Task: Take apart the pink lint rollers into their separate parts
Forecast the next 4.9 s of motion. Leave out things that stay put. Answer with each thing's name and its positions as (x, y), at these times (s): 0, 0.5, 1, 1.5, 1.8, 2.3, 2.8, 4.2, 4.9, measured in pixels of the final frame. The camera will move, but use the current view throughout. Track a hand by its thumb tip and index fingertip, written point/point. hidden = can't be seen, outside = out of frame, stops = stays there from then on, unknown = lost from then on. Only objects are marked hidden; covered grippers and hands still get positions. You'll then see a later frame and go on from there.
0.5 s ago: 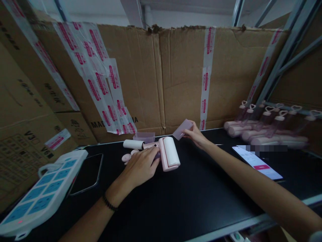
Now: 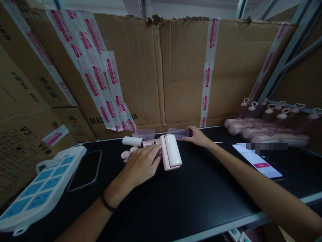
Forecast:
white adhesive roll: (173, 151) (167, 144) (163, 134) (161, 158) (163, 155) (165, 159) (164, 159) (166, 156) (157, 156)
pink roller frame: (165, 154) (158, 153) (162, 145) (162, 172) (175, 150) (173, 157) (172, 157) (173, 154) (166, 158)
translucent pink roller handle: (158, 154) (162, 159) (168, 168) (179, 186) hidden hidden hidden hidden (174, 159)
pink heart-loop handle cap: hidden hidden (173, 195) (197, 206) hidden hidden hidden hidden hidden
left hand: (159, 156)/(161, 153) (161, 157)/(165, 152) (164, 155)/(174, 150) (171, 156)/(171, 147) (168, 160)/(168, 143) (168, 163)/(169, 150) (169, 162)/(168, 151) (167, 156)/(168, 148) (165, 146)/(161, 144)
right hand: (184, 132)/(184, 128) (182, 139)/(177, 124) (181, 136)/(173, 135) (174, 152)/(164, 151) (180, 158)/(167, 140) (180, 162)/(167, 153) (178, 162)/(166, 150) (175, 156)/(168, 148) (166, 166)/(167, 136)

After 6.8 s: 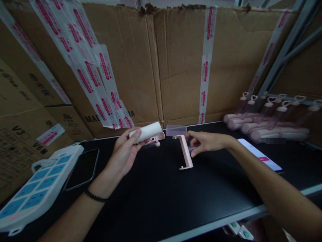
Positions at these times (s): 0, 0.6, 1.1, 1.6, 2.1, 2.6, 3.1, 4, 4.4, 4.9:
white adhesive roll: (146, 132) (155, 139) (158, 143) (158, 146) (157, 147) (157, 149) (157, 146) (146, 139) (152, 141) (153, 142)
translucent pink roller handle: (193, 149) (194, 148) hidden hidden hidden hidden hidden (199, 147) stops
round pink roll end cap: hidden hidden (174, 140) (174, 144) (173, 145) (174, 146) (175, 139) (167, 164) stops
round pink roll end cap: hidden hidden hidden hidden hidden hidden hidden (162, 145) (169, 145) (170, 144)
left hand: (142, 130)/(142, 129) (152, 137)/(151, 135) (153, 138)/(156, 139) (155, 139)/(157, 141) (155, 140)/(156, 142) (158, 141)/(154, 146) (155, 140)/(157, 140) (153, 138)/(146, 130) (159, 144)/(143, 132) (157, 143)/(148, 135)
right hand: (192, 157)/(185, 143) (190, 154)/(188, 148) (176, 149)/(165, 131) (176, 150)/(166, 137) (176, 151)/(166, 139) (176, 154)/(167, 143) (178, 139)/(169, 133) (167, 159)/(164, 160) (169, 145)/(163, 137) (170, 146)/(163, 139)

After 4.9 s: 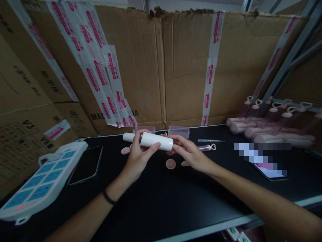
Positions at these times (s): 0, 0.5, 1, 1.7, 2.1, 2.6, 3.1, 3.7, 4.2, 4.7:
white adhesive roll: (157, 142) (160, 143) (154, 142) (149, 156) (147, 155) (141, 151) (139, 150) (135, 152) stops
pink roller frame: (186, 162) (186, 162) (186, 162) (186, 162) (186, 162) (186, 162) (191, 152) (185, 143) (181, 162) (175, 164)
translucent pink roller handle: (203, 149) (203, 149) (203, 149) (203, 149) (203, 149) (203, 149) (200, 146) (196, 143) (172, 155) (158, 154)
round pink roll end cap: (171, 164) (171, 164) (171, 164) (171, 164) (171, 164) (157, 159) (151, 158) stops
round pink roll end cap: (173, 145) (175, 148) (176, 149) (177, 156) (177, 157) (168, 154) (160, 152) stops
left hand: (160, 143)/(151, 135) (162, 144)/(153, 136) (155, 143)/(147, 138) (145, 162)/(151, 154) (143, 160)/(150, 152) (136, 156)/(143, 148) (136, 157)/(145, 143) (165, 151)/(168, 149) (179, 165)/(181, 148) (169, 165)/(171, 153)
right hand: (172, 146)/(165, 139) (175, 148)/(167, 142) (175, 147)/(169, 146) (175, 154)/(173, 155) (171, 161)/(177, 158) (160, 159)/(163, 158) (179, 144)/(176, 143) (192, 148)/(190, 145) (174, 165)/(172, 155) (201, 138)/(198, 135)

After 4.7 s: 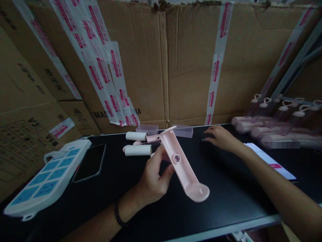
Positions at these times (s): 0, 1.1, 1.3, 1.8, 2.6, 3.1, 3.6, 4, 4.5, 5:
pink roller frame: (180, 164) (176, 162) (176, 167) (178, 168) (184, 174) (179, 168) (178, 168) (179, 168) (180, 172) (181, 164)
clear-handled screwdriver: (208, 140) (236, 155) (240, 158) (238, 160) (227, 152) (232, 151) (231, 155) (231, 155) (229, 155) (232, 170)
left hand: (174, 165)/(175, 152) (171, 176)/(180, 153) (169, 177)/(180, 157) (171, 179)/(181, 159) (177, 175)/(185, 168) (170, 167)/(183, 162) (171, 166)/(181, 166) (172, 166)/(182, 164) (172, 172)/(180, 169) (179, 167)/(181, 164)
right hand: (205, 137)/(202, 134) (231, 156)/(255, 153) (231, 157)/(250, 155) (233, 156)/(252, 155) (225, 147)/(233, 145) (227, 151)/(230, 152) (227, 157)/(226, 154) (227, 157)/(227, 155) (222, 159)/(224, 156) (211, 177)/(209, 179)

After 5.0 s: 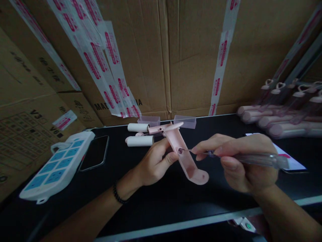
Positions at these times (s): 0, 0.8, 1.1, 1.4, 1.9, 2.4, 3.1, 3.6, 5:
pink roller frame: (183, 154) (192, 155) (192, 154) (193, 157) (179, 141) (190, 134) (196, 140) (184, 146) (184, 146)
translucent pink roller handle: hidden (173, 157) (174, 158) (175, 159) (164, 147) (155, 140) (163, 132) (165, 127) (176, 145)
pink heart-loop handle cap: hidden hidden hidden hidden hidden (159, 155) (185, 141) (186, 119) (186, 141)
clear-handled screwdriver: (239, 158) (228, 142) (224, 141) (224, 139) (210, 137) (227, 128) (207, 132) (214, 128) (216, 132)
left hand: (181, 156)/(183, 153) (191, 159)/(193, 154) (191, 162)/(192, 152) (194, 165)/(193, 157) (183, 145)/(180, 140) (156, 125)/(162, 121) (156, 123)/(154, 123) (161, 127)/(155, 131) (181, 150)/(179, 147)
right hand: (215, 165)/(213, 167) (215, 156)/(214, 149) (210, 148)/(210, 146) (210, 145)/(208, 144) (193, 145)/(191, 143) (201, 136)/(199, 138) (195, 133)/(194, 129) (209, 128)/(205, 128) (186, 143)/(179, 144)

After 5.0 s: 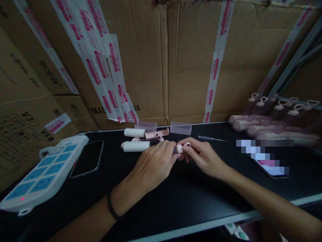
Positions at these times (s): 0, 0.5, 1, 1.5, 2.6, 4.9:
pink roller frame: (181, 151) (181, 151) (181, 151) (181, 151) (186, 152) (180, 144)
translucent pink roller handle: (174, 151) (176, 156) (174, 158) (155, 137) (160, 157) hidden
pink heart-loop handle cap: (184, 147) (186, 153) (191, 154) (184, 155) (171, 156) hidden
left hand: (179, 155)/(177, 153) (184, 161)/(176, 159) (185, 163)/(176, 161) (165, 141)/(163, 136) (160, 160)/(165, 154) (168, 153)/(173, 153)
right hand: (183, 149)/(177, 150) (186, 154)/(178, 154) (191, 153)/(182, 153) (182, 158)/(184, 158) (177, 159)/(173, 145) unknown

